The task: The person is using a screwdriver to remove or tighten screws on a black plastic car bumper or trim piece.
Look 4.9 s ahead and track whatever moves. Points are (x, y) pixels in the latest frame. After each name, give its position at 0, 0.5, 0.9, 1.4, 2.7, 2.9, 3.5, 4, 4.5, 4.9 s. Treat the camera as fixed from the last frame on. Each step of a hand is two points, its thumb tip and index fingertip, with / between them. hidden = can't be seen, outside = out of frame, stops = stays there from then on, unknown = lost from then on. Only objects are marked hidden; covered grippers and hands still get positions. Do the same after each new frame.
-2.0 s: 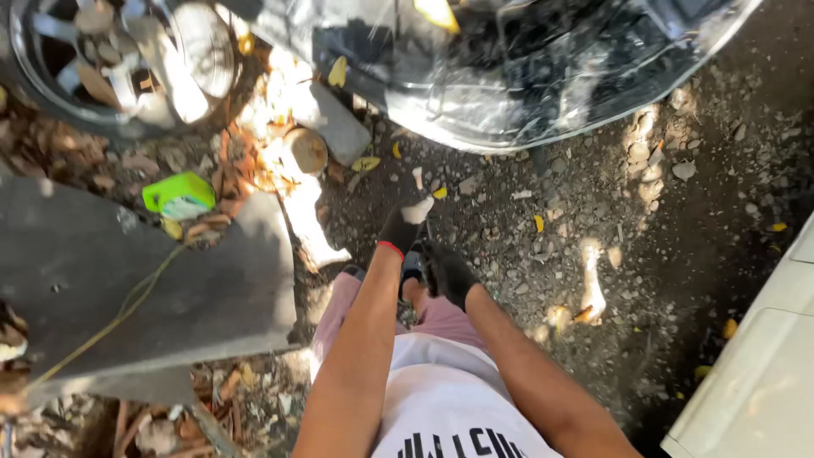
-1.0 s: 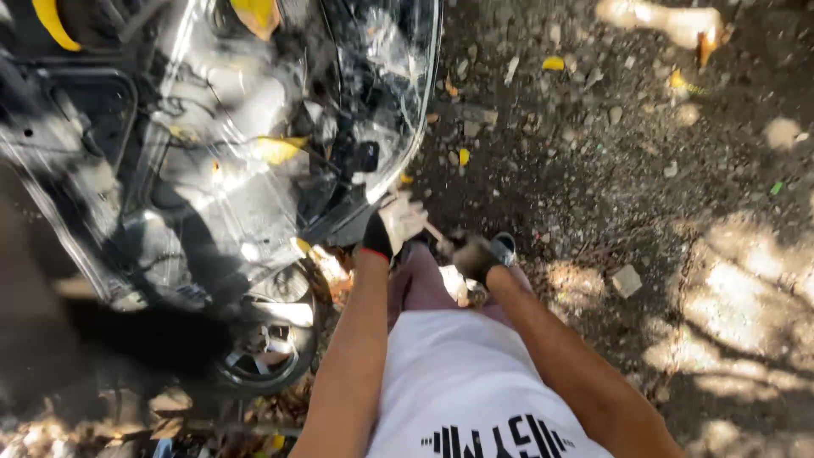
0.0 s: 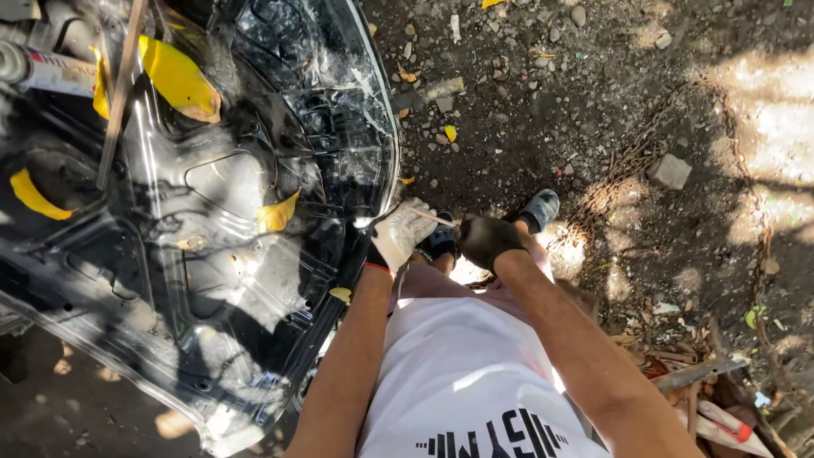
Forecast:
screwdriver with long metal shaft: (452, 224) (451, 228) (453, 232) (444, 241) (451, 240) (444, 238) (448, 223) (450, 225) (442, 239) (448, 231)
left hand: (406, 201)/(416, 202) (403, 204)/(418, 199) (405, 204)/(417, 203) (407, 199)/(415, 199) (394, 202)/(401, 208) (394, 201)/(400, 208) (377, 195)/(409, 184) (370, 196)/(412, 182) (374, 196)/(415, 188) (398, 199)/(418, 192)
right hand: (458, 230)/(464, 231) (455, 231)/(466, 235) (454, 236)/(464, 240) (447, 243)/(458, 253) (451, 242)/(457, 248) (448, 242)/(456, 254) (458, 230)/(464, 234) (458, 232)/(463, 235) (445, 246)/(447, 260) (452, 241)/(456, 247)

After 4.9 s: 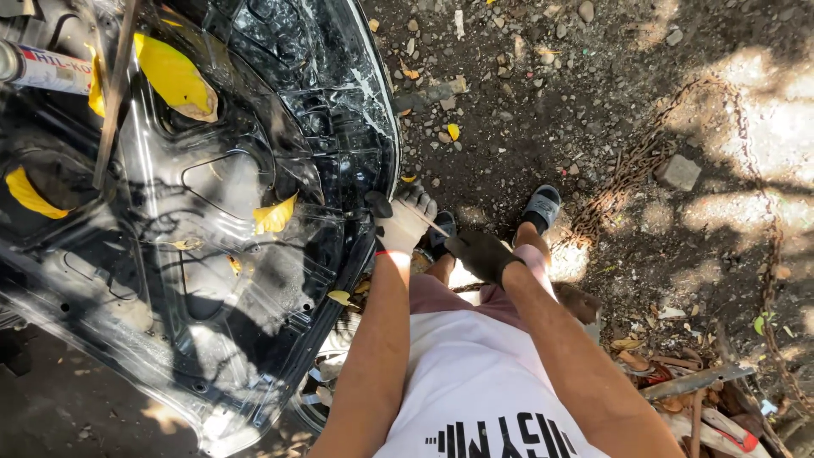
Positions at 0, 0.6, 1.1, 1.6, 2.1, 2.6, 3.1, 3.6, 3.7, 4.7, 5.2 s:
left hand: (395, 199)/(415, 192) (395, 195)/(414, 187) (369, 194)/(408, 187) (401, 190)/(411, 200) (407, 197)/(419, 195) (392, 198)/(413, 189) (393, 209)/(415, 203) (373, 221)/(395, 217) (382, 210)/(404, 207) (384, 200)/(410, 200) (372, 222)/(403, 217)
right hand: (448, 243)/(452, 250) (445, 255)/(455, 257) (440, 254)/(452, 252) (443, 248)/(450, 264) (442, 252)/(454, 270) (454, 236)/(464, 254) (447, 237)/(460, 252) (440, 240)/(449, 265) (432, 249)/(443, 269) (441, 244)/(452, 266) (448, 243)/(452, 262)

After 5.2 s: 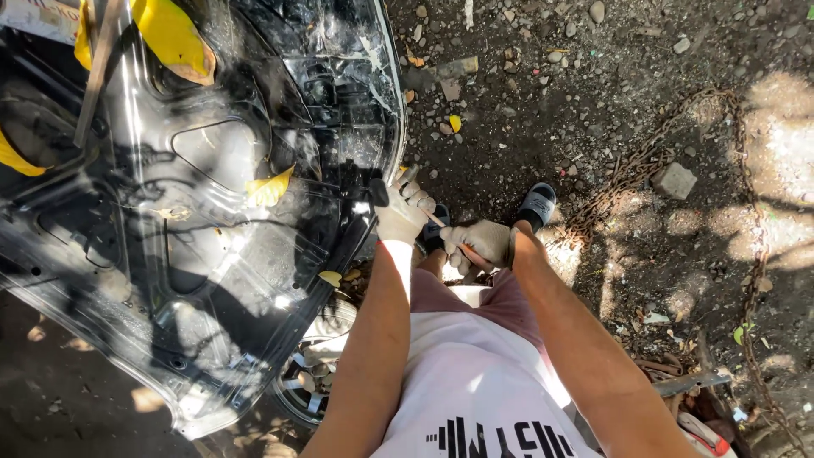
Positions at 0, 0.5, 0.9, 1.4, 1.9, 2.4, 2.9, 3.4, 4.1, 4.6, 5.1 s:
screwdriver with long metal shaft: (444, 228) (436, 239) (437, 233) (439, 235) (439, 230) (433, 235) (433, 236) (434, 242) (440, 235) (443, 227) (443, 220)
left hand: (370, 208)/(403, 205) (376, 196)/(416, 192) (376, 188)/(417, 186) (390, 193)/(417, 193) (408, 193)/(422, 190) (414, 200)/(422, 203) (413, 189)/(416, 193) (377, 189)/(410, 188) (390, 184)/(413, 185) (401, 182)/(419, 177) (398, 204)/(406, 189)
right hand: (448, 233)/(450, 253) (434, 243)/(445, 251) (437, 242)/(447, 244) (440, 240)/(448, 262) (438, 235)/(444, 255) (434, 244)/(438, 257) (435, 246)/(436, 257) (436, 250)/(445, 257) (444, 238)/(454, 249) (451, 234)/(451, 242) (449, 222)/(460, 230)

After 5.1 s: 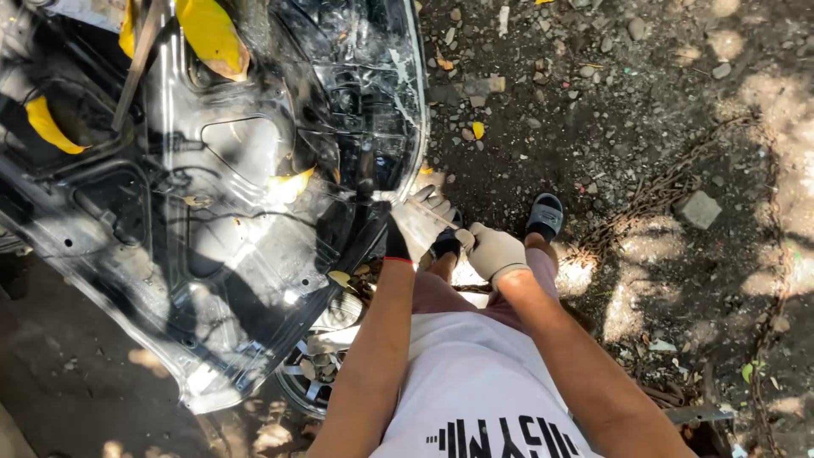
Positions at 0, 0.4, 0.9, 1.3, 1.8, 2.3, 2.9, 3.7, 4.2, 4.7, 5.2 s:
left hand: (413, 207)/(422, 192) (398, 183)/(436, 175) (420, 204)/(435, 193) (425, 204)/(432, 197) (421, 209)/(428, 199) (426, 212)/(432, 205) (431, 213)/(438, 205) (422, 205)/(436, 198) (411, 202)/(430, 195) stops
right hand: (462, 231)/(471, 240) (457, 232)/(466, 238) (458, 233)/(467, 240) (460, 233)/(465, 242) (449, 237)/(458, 244) (453, 244)/(459, 255) (462, 246)/(468, 252) (461, 231)/(472, 238) (459, 239)/(465, 242) (453, 243)/(458, 256) (465, 241)/(459, 260)

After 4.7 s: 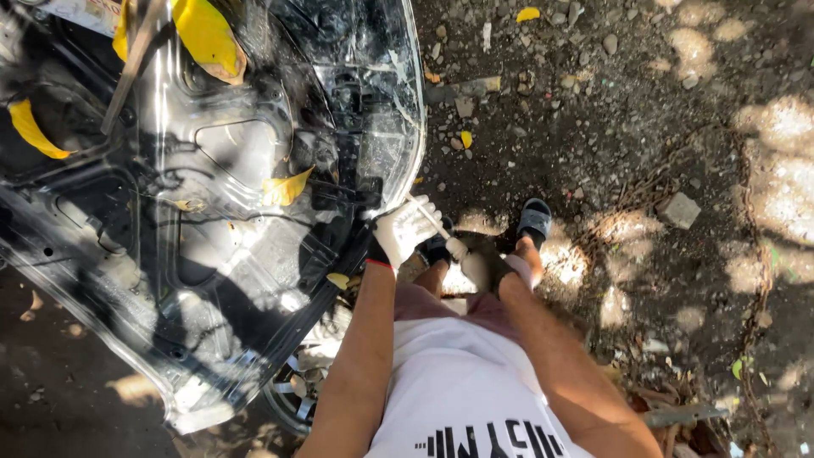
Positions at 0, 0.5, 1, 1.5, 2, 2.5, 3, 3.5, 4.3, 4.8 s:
left hand: (406, 204)/(426, 199) (410, 204)/(425, 201) (411, 202)/(421, 208) (415, 205)/(426, 206) (385, 205)/(406, 194) (379, 199)/(407, 189) (379, 198)/(411, 188) (414, 202)/(416, 191) stops
right hand: (450, 241)/(454, 255) (462, 238)/(457, 257) (442, 254)/(441, 260) (447, 248)/(454, 257) (446, 254)/(458, 258) (450, 249)/(467, 250) (454, 257)/(471, 250) (462, 254)/(468, 252) (451, 236)/(461, 257) (449, 239)/(457, 256)

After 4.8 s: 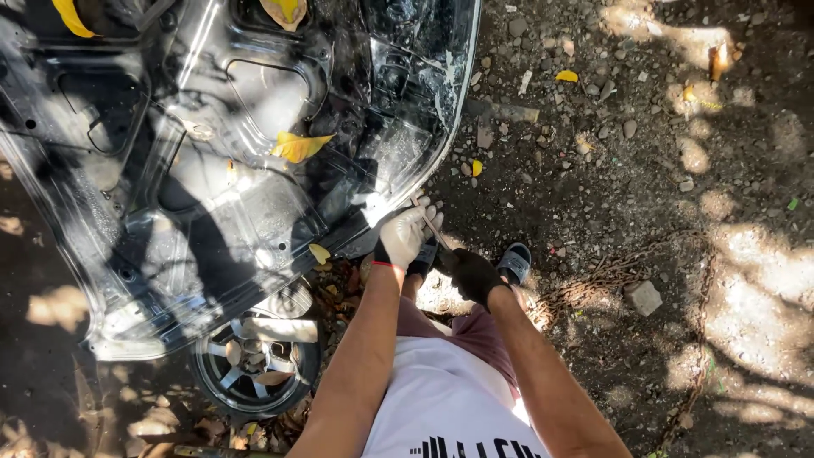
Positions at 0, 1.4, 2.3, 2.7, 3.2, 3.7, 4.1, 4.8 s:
right hand: (444, 253)/(445, 271) (440, 253)/(441, 254) (444, 252)/(444, 256) (442, 254)/(445, 273) (440, 250)/(441, 278) (445, 252)/(446, 275) (446, 253)/(444, 276) (443, 262)/(450, 267)

